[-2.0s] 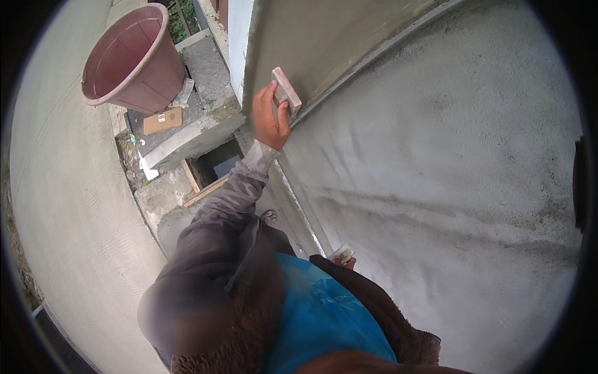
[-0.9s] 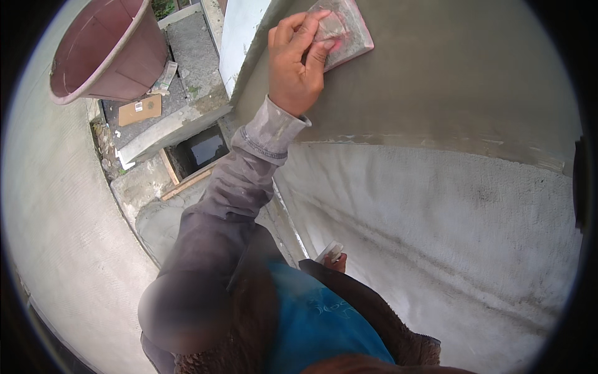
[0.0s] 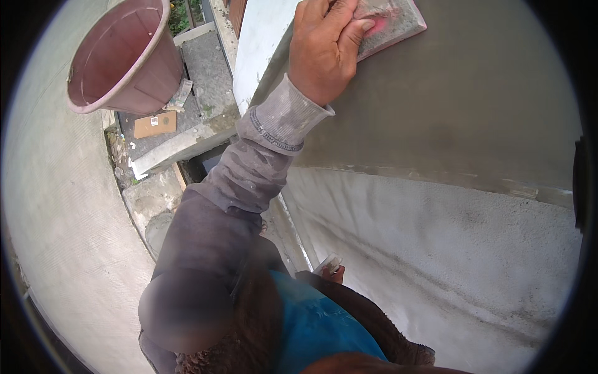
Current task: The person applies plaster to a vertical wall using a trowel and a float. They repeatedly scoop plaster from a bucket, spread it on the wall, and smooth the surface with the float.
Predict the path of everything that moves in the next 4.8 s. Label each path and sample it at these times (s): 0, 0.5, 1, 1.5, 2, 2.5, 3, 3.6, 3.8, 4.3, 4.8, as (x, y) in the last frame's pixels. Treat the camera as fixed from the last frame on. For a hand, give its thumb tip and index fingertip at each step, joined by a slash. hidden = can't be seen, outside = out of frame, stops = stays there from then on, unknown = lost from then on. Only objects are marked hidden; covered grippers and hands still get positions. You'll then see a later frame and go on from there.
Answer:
pink plastic float: (385, 21) (291, 91) (292, 220) (306, 242) (310, 289) (326, 355) outside outside outside outside outside
short metal finishing trowel: (328, 266) (330, 270) (332, 233) (336, 279) (357, 324) (292, 373) outside outside outside outside outside
left hand: (373, 15)/outside (284, 92)/(280, 79) (287, 205)/(301, 195) (306, 236)/(322, 220) (319, 272)/(328, 280) (340, 354)/(334, 357) outside outside outside outside outside
right hand: (317, 265)/(331, 264) (324, 269)/(334, 269) (332, 231)/(347, 214) (336, 283)/(352, 269) (367, 327)/(373, 312) outside/(308, 371) outside outside outside outside outside

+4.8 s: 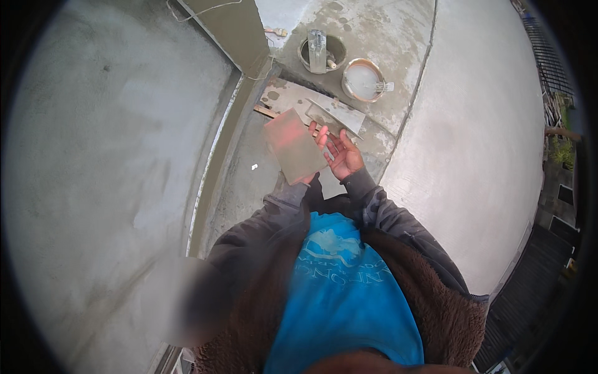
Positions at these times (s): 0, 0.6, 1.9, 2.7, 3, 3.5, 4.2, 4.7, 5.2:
pink plastic float: (294, 146) (301, 76) (309, 150) (314, 140) (303, 154) (278, 220) (303, 305) (350, 342) (323, 373)
short metal finishing trowel: (334, 118) (318, 53) (318, 134) (324, 129) (308, 139) (277, 201) (289, 295) (335, 340) (309, 373)
long rectangular steel trowel: (317, 50) (317, 50) (350, 60) (362, 90) (368, 79) (368, 79) hidden hidden hidden
grey plaster bucket with scoop trowel: (322, 54) (322, 54) (322, 54) (322, 54) (320, 62) (324, 58) (281, 141) (263, 216) (230, 293)
left hand: (294, 137)/(304, 119) (301, 67)/(307, 58) (299, 141)/(301, 141) (306, 133)/(309, 133) (304, 142)/(295, 148) (273, 211)/(269, 215) (302, 313)/(290, 305) (346, 345)/(343, 344) outside
right hand: (343, 136)/(336, 136) (333, 55)/(320, 62) (352, 49)/(345, 48) (375, 80)/(384, 87) (295, 76)/(304, 68) (327, 46)/(330, 50) (273, 111)/(280, 115) (238, 214)/(247, 212) (207, 295)/(213, 292)

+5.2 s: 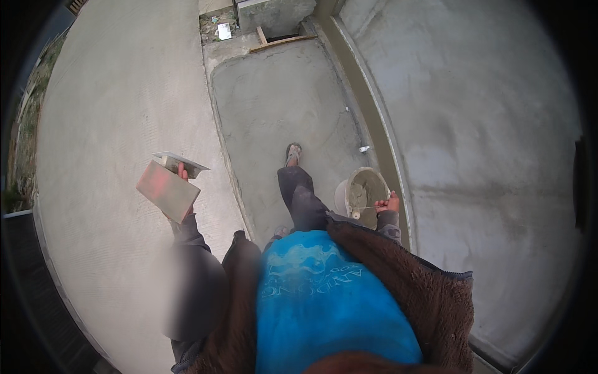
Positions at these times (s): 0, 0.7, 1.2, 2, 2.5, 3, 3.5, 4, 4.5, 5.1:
pink plastic float: (168, 192) (136, 72) outside outside outside outside outside outside hidden hidden
short metal finishing trowel: (181, 164) (153, 60) outside outside outside outside outside outside outside outside
grey plaster bucket with scoop trowel: (364, 194) (324, 77) (319, 62) (322, 49) outside stops
left hand: (156, 187)/(161, 169) (145, 61)/(140, 57) outside outside outside outside outside outside outside outside
right hand: (394, 190)/(389, 197) (339, 69)/(335, 76) (329, 57)/(324, 61) (326, 44)/(324, 46) outside outside outside outside unknown

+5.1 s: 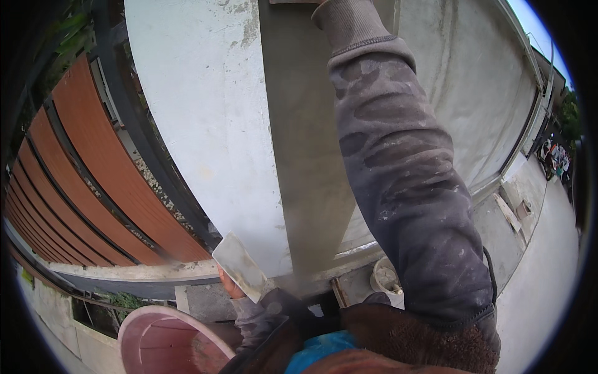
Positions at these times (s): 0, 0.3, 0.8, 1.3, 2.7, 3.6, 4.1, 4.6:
pink plastic float: (292, 2) (272, 89) (300, 56) outside (287, 112) (276, 111) (279, 112) (301, 126)
short metal finishing trowel: (241, 267) (214, 266) (213, 266) (214, 265) (212, 268) (217, 267) stops
left hand: (215, 273)/(215, 254) (206, 274)/(206, 256) (194, 273)/(198, 257) (190, 275)/(195, 259) (201, 277)/(200, 262) (201, 278)/(203, 259) unknown
right hand: outside (272, 88)/(267, 67) (294, 58)/(294, 28) outside (285, 113)/(279, 83) (270, 109)/(265, 86) (270, 118)/(263, 95) outside

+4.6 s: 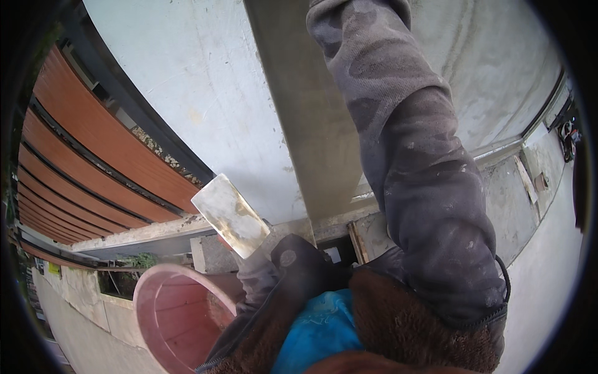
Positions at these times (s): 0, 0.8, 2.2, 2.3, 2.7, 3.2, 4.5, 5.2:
pink plastic float: (310, 55) (351, 79) outside hidden (336, 79) outside (312, 182) (315, 155)
short metal finishing trowel: (231, 216) (224, 222) (227, 210) (228, 208) (231, 204) (222, 212) (272, 246) (283, 254)
left hand: (221, 232)/(216, 211) (214, 238)/(211, 216) (224, 215)/(211, 204) (226, 211)/(212, 199) (227, 208)/(213, 197) (220, 215)/(203, 205) (258, 259)/(266, 243) (269, 257)/(284, 249)

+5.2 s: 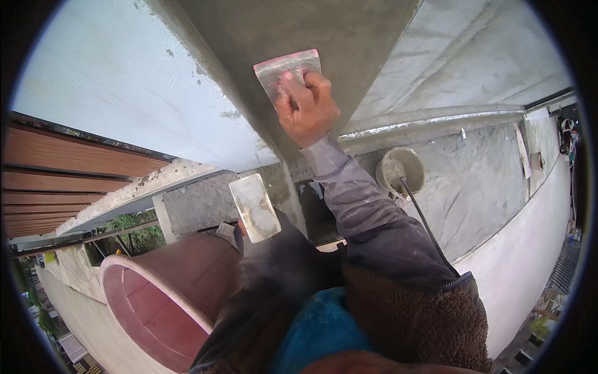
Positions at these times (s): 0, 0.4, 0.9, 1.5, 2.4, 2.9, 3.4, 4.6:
pink plastic float: (290, 80) (329, 61) (252, 23) (279, 98) (293, 116) (325, 95) (328, 109) (284, 51)
short metal finishing trowel: (255, 208) (252, 205) (251, 204) (250, 213) (252, 216) (248, 229) (247, 223) (242, 216)
left hand: (239, 213)/(255, 202) (235, 211)/(248, 196) (234, 210)/(247, 196) (240, 221)/(248, 206) (234, 223)/(246, 208) (238, 230)/(238, 212) (240, 226)/(237, 208) (231, 217)/(235, 204)
right hand: (284, 87)/(286, 75) (316, 61)/(331, 47) outside (273, 112)/(270, 98) (288, 125)/(288, 116) (319, 92)/(334, 85) (323, 104)/(336, 97) (288, 58)/(302, 41)

